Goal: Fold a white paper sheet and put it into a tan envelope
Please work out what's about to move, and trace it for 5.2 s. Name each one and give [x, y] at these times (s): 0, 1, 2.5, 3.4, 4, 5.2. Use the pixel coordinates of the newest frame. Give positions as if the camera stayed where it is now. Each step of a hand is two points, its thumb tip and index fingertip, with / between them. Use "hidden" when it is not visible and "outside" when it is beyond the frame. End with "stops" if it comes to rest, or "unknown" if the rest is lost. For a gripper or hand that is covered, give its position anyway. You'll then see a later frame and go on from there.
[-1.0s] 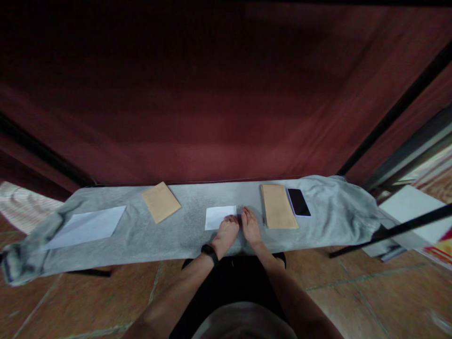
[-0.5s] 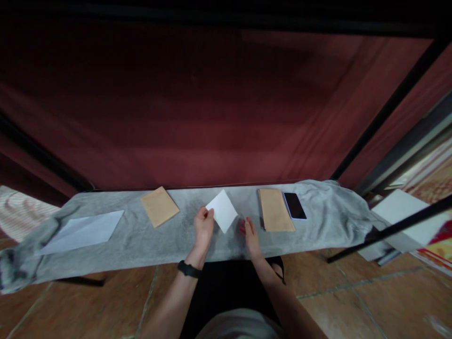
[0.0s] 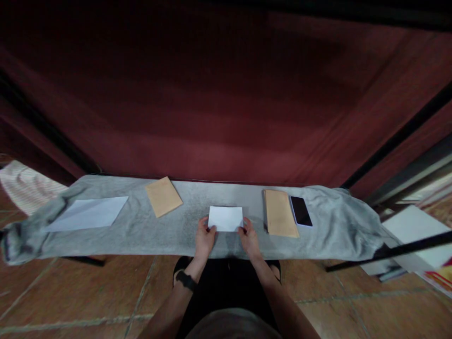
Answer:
left hand: [215, 227]/[210, 219] [231, 238]/[234, 224] [226, 236]/[225, 222] [224, 260]/[229, 237] [229, 239]/[226, 226] [224, 228]/[217, 213]
right hand: [240, 229]/[242, 219] [233, 231]/[230, 223] [232, 231]/[233, 219] [238, 232]/[240, 219] [241, 232]/[241, 219] [234, 230]/[237, 218]

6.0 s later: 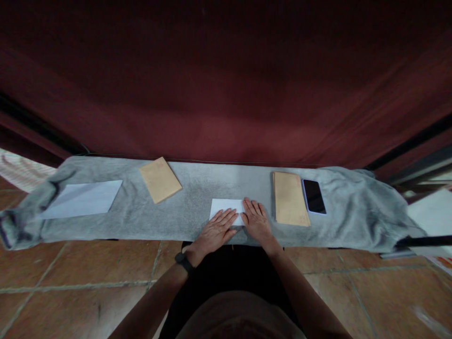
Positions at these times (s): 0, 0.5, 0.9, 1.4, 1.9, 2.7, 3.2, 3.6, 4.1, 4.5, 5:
left hand: [235, 233]/[238, 216] [232, 214]/[234, 202] [238, 227]/[246, 216] [243, 217]/[248, 205] [242, 217]/[245, 203] [217, 223]/[221, 210] [220, 234]/[223, 221] [222, 242]/[227, 223] [222, 243]/[228, 224] [221, 241]/[227, 223] [210, 234]/[213, 220]
right hand: [243, 215]/[243, 202] [243, 215]/[243, 202] [249, 212]/[245, 203] [252, 212]/[249, 202] [246, 218]/[242, 208] [247, 218]/[243, 208] [218, 215]/[214, 206] [224, 213]/[225, 200] [237, 217]/[242, 202] [244, 217]/[245, 204] [246, 219]/[246, 205]

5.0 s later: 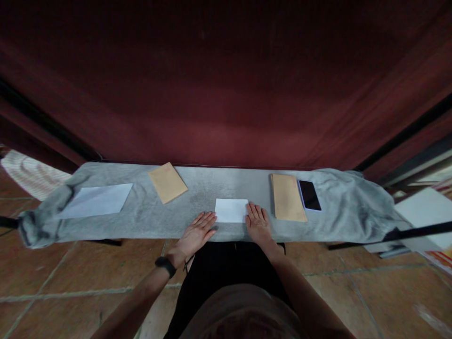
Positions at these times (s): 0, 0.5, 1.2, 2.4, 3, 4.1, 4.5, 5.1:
left hand: [215, 232]/[218, 219] [236, 218]/[234, 206] [230, 214]/[226, 202] [238, 220]/[234, 206] [221, 223]/[221, 212] [223, 208]/[218, 201] [220, 214]/[220, 206] [238, 222]/[239, 209]
right hand: [248, 217]/[248, 205] [248, 217]/[247, 206] [237, 213]/[238, 202] [242, 213]/[245, 200] [243, 212]/[246, 201] [248, 203]/[246, 205] [247, 206]/[247, 198] [239, 216]/[236, 206]

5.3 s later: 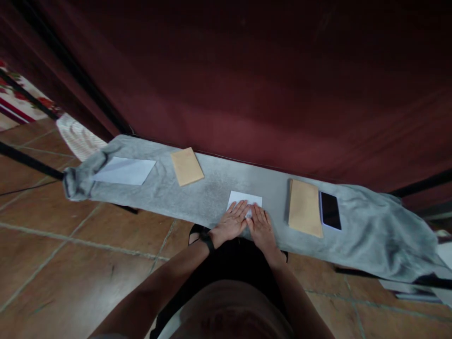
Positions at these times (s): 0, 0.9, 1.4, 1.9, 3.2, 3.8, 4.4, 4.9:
tan envelope: [187, 167] [187, 167] [187, 167] [187, 167] [187, 167] [186, 165] [218, 192] [228, 203]
left hand: [246, 222]/[249, 208] [241, 217]/[245, 206] [237, 207]/[234, 194] [232, 206]/[235, 195] [232, 208]/[230, 195] [187, 186]/[192, 182] [225, 217]/[230, 216] [227, 224]/[236, 196]
right hand: [249, 221]/[251, 208] [246, 213]/[247, 203] [252, 209]/[256, 200] [236, 207]/[240, 197] [252, 210]/[256, 198] [252, 210]/[256, 199] [232, 205]/[228, 202] [246, 210]/[243, 209]

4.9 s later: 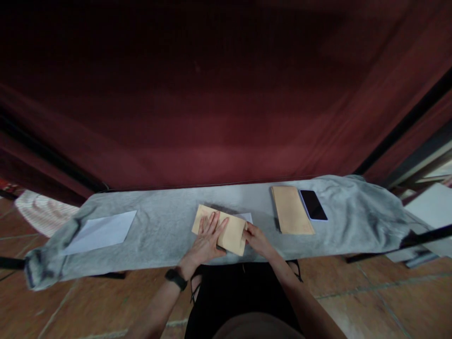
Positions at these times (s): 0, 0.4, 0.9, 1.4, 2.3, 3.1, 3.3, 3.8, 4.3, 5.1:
folded white paper sheet: [242, 218] [242, 218] [242, 218] [242, 218] [242, 218] [242, 218] [242, 218] [238, 226] [240, 226] [245, 226]
tan envelope: [220, 230] [227, 232] [229, 236] [231, 235] [225, 237] [230, 238] [222, 235] [204, 239] stops
left hand: [226, 252]/[226, 220] [230, 249]/[237, 220] [235, 257]/[241, 222] [238, 253]/[239, 220] [238, 256]/[238, 222] [231, 257]/[234, 223] [223, 250]/[223, 219] [209, 252]/[198, 226] [208, 253]/[198, 228] [211, 255]/[203, 226]
right hand: [240, 231]/[237, 231] [249, 232]/[242, 229] [251, 234]/[244, 231] [260, 230]/[257, 226] [244, 229]/[239, 227] [246, 231]/[240, 233] [253, 221]/[247, 227] [246, 228]/[252, 221] unknown

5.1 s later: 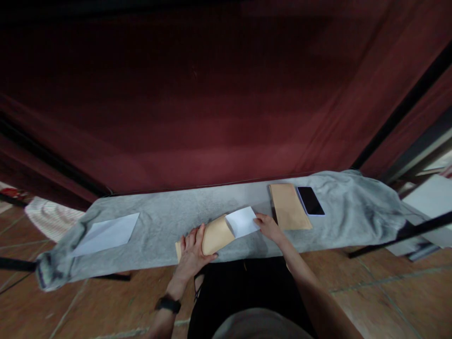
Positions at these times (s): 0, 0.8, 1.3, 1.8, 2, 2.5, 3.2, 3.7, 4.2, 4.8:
folded white paper sheet: [242, 222] [241, 219] [247, 215] hidden hidden hidden hidden hidden hidden hidden
tan envelope: [206, 240] [218, 234] [221, 223] [224, 214] [231, 209] [232, 214] stops
left hand: [212, 253]/[203, 225] [223, 249]/[218, 220] [221, 237]/[213, 214] [232, 230]/[228, 228] [232, 227]/[230, 222] [225, 230]/[224, 217] [231, 237]/[237, 230] [238, 220]/[239, 211] [240, 211]/[242, 201] [243, 231]/[246, 221]
right hand: [255, 221]/[253, 226] [242, 229]/[241, 229] [242, 224]/[243, 223] [241, 227]/[239, 225] [247, 225]/[247, 227] [252, 232]/[247, 229] [246, 234]/[241, 231] stops

